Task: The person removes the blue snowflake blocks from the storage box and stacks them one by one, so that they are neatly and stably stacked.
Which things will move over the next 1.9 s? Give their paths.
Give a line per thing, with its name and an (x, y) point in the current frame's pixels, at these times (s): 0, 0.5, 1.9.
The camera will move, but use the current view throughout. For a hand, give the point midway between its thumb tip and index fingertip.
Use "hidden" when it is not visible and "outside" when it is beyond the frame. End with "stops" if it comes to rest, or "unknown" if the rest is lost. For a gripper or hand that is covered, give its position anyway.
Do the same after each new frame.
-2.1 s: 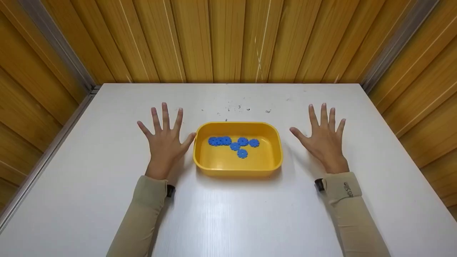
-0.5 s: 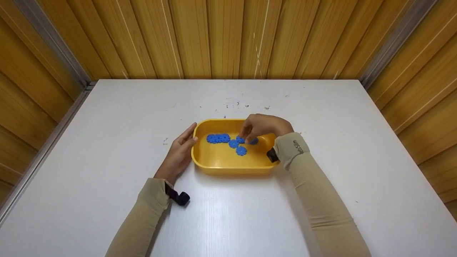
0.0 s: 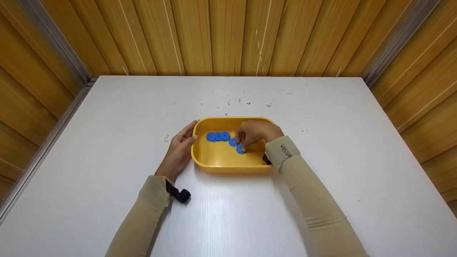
right hand: (245, 150) (245, 152) (248, 140)

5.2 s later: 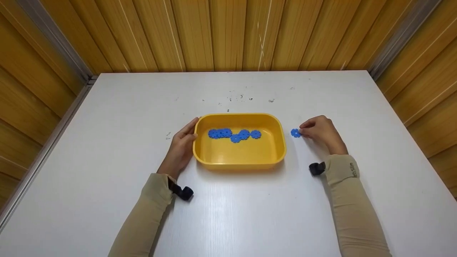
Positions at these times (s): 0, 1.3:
right hand: (303, 133) (287, 115)

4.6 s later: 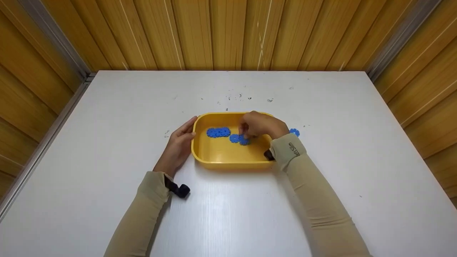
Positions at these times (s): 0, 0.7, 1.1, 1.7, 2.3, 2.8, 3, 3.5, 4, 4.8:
blue snowflake block: (243, 141) (246, 131) (252, 123) (264, 116) (279, 114) (286, 117) (288, 120) (290, 125) (293, 127) (294, 130)
right hand: (248, 139) (250, 130) (257, 123) (270, 115) (286, 114) (294, 117) (295, 119) (296, 124) (301, 127) (301, 130)

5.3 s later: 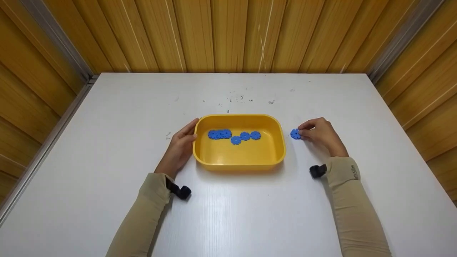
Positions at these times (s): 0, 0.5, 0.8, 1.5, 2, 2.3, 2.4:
right hand: (303, 134) (303, 135) (303, 135) (303, 133) (304, 124) (300, 117) (297, 116)

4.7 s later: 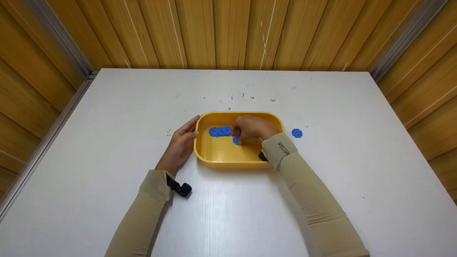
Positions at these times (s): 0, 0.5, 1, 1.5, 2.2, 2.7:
blue snowflake block: (237, 140) (237, 141) (237, 142) (239, 138) (247, 127) (257, 120)
right hand: (240, 143) (240, 144) (241, 141) (243, 138) (251, 128) (262, 120)

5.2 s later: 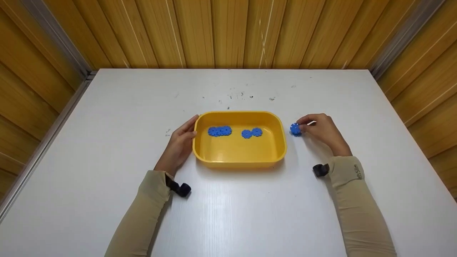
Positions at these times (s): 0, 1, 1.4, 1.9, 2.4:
right hand: (303, 128) (305, 131) (305, 132) (305, 128) (297, 118)

